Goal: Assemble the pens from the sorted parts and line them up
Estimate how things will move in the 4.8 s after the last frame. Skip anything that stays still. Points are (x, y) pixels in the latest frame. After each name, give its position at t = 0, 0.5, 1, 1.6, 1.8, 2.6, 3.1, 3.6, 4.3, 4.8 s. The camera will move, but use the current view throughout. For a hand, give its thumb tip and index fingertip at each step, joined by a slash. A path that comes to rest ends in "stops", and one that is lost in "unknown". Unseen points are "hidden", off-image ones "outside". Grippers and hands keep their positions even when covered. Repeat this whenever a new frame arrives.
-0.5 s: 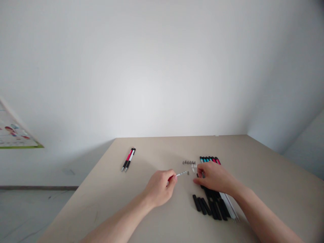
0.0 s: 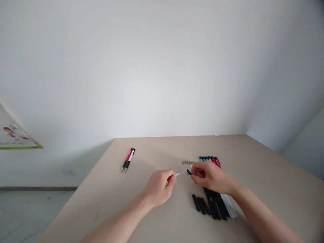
thin black pen tube: (190, 173) (191, 173) (193, 167) (186, 175) (182, 177) stops
right hand: (194, 177)/(196, 180) (194, 177)/(193, 178) (195, 169)/(192, 171) (189, 177)/(183, 179) (186, 179)/(179, 180) (182, 176)/(187, 184) (183, 178)/(191, 185) (183, 175)/(195, 183) stops

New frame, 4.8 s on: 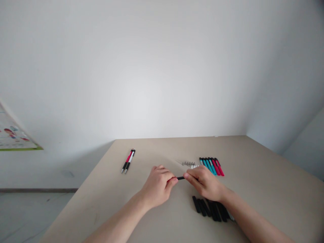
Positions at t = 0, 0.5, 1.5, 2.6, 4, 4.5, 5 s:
pink pen (barrel with refill): (174, 178) (172, 178) (173, 178) (169, 172) (169, 171) (170, 173) (173, 176)
thin black pen tube: (181, 178) (182, 178) (182, 177) (177, 169) (177, 169) (179, 172) (179, 176)
black rubber pen grip: (196, 205) (196, 205) (196, 205) (197, 206) (193, 166) (190, 170) (186, 174)
left hand: (176, 179)/(174, 185) (176, 180)/(173, 182) (175, 178)/(174, 184) (169, 171)/(170, 178) (167, 171)/(170, 177) (169, 173)/(172, 180) (173, 176)/(175, 184)
right hand: (184, 176)/(197, 185) (184, 175)/(197, 183) (184, 176)/(197, 184) (197, 198)/(202, 195) (191, 168)/(189, 167) (187, 172)/(184, 172) (181, 176)/(181, 178)

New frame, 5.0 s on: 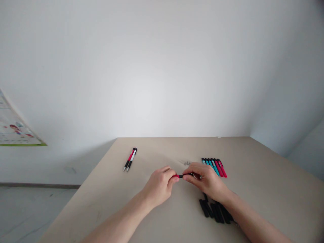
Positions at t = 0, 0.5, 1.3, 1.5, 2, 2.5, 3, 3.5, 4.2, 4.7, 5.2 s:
pink pen (barrel with refill): (175, 176) (175, 176) (175, 172) (170, 170) (172, 172) (173, 173) (173, 176) (174, 176) (174, 177) (174, 175) (177, 169)
black rubber pen grip: (189, 175) (184, 176) (183, 169) (177, 167) (179, 171) (179, 172) (180, 175) (182, 176) (182, 176) (183, 174) (188, 169)
left hand: (176, 176)/(177, 184) (175, 176)/(177, 182) (177, 175)/(178, 176) (174, 171)/(174, 175) (173, 173)/(173, 180) (174, 174)/(173, 181) (176, 177)/(172, 186) (177, 179)/(177, 183) (177, 178)/(176, 182) (177, 177)/(174, 182) (173, 169)/(172, 170)
right hand: (183, 176)/(184, 178) (187, 176)/(183, 176) (197, 161)/(198, 174) (200, 160)/(200, 164) (192, 170)/(190, 171) (187, 169)/(185, 170) (186, 173)/(188, 180) (186, 173)/(194, 186) (187, 172)/(199, 183) (189, 170)/(201, 181) (193, 166)/(203, 177)

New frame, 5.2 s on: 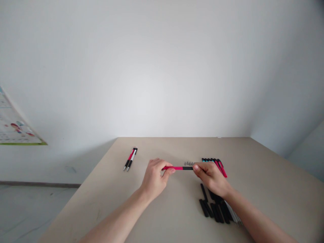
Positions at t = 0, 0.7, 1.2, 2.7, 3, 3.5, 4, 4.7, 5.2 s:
pink pen (barrel with refill): (178, 168) (176, 165) (149, 160) (133, 152) (130, 151) (131, 151) (129, 154) (125, 159) (125, 159)
black rubber pen grip: (188, 168) (187, 168) (151, 170) hidden hidden hidden hidden (122, 164) (122, 164)
silver cone pen tip: hidden (193, 170) (153, 178) hidden hidden hidden hidden (119, 169) (119, 169)
pink pen barrel with black clicker: (223, 168) (223, 168) (223, 168) (223, 168) (221, 167) (221, 162) (191, 161) (168, 167) (161, 157)
left hand: (173, 168)/(172, 170) (166, 160)/(162, 158) (146, 145)/(145, 143) (133, 155)/(133, 154) (131, 155)/(131, 153) (132, 156)/(131, 154) (142, 150)/(141, 144) (162, 168)/(167, 169) (166, 162)/(165, 161)
right hand: (193, 165)/(203, 177) (193, 163)/(197, 181) (193, 164)/(195, 180) (227, 166)/(226, 165) (224, 166)/(223, 165) (223, 163)/(223, 164) (194, 162)/(192, 161) (199, 162)/(196, 162) (198, 163)/(196, 163)

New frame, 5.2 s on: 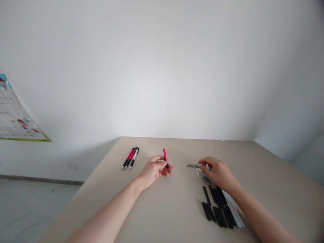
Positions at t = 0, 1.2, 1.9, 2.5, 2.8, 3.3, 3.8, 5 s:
pink pen barrel with black clicker: (166, 158) (177, 175) (177, 174) (176, 173) (173, 167) (168, 162) (168, 163) (170, 167)
small white plastic pen insert: (198, 166) (186, 172) (185, 174) hidden hidden hidden hidden hidden
left hand: (169, 163)/(167, 162) (177, 177)/(174, 184) (178, 177)/(174, 184) (177, 175)/(175, 184) (175, 170)/(176, 172) (170, 165)/(173, 159) (171, 167)/(174, 161) (173, 169)/(175, 168)
right hand: (202, 165)/(199, 165) (188, 169)/(187, 171) (188, 171)/(184, 174) (191, 168)/(186, 169) (195, 164)/(192, 164) (205, 161)/(202, 160) (205, 173)/(206, 176) (204, 177)/(204, 181)

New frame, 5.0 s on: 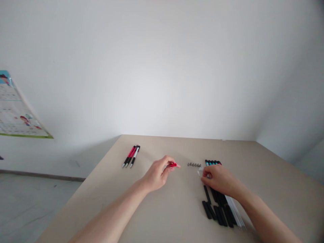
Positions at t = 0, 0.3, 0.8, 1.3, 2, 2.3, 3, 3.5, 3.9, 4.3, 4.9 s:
pink pen barrel with black clicker: (172, 165) (172, 167) (172, 168) (173, 168) (183, 190) (180, 180) (177, 175) (173, 172) (172, 170) (175, 174) (174, 175)
white ink refill: hidden (234, 205) (234, 205) (235, 204) (186, 190) (180, 176) (176, 172) (191, 167) (193, 168) (184, 174) (182, 175)
left hand: (174, 167)/(176, 167) (175, 169)/(177, 169) (175, 170)/(177, 171) (174, 171)/(177, 171) (186, 188)/(197, 191) (181, 179)/(185, 184) (176, 174)/(183, 177) (179, 174)/(182, 170) (178, 172)/(176, 175) (180, 178)/(182, 177) (179, 180)/(178, 178)
right hand: (205, 177)/(205, 180) (211, 169)/(212, 173) (224, 183)/(232, 187) (225, 183)/(232, 186) (191, 166)/(193, 176) (187, 176)/(187, 172) (180, 185)/(183, 182) (198, 169)/(199, 172) (202, 169)/(203, 173) (191, 174)/(191, 180) (189, 174)/(198, 188)

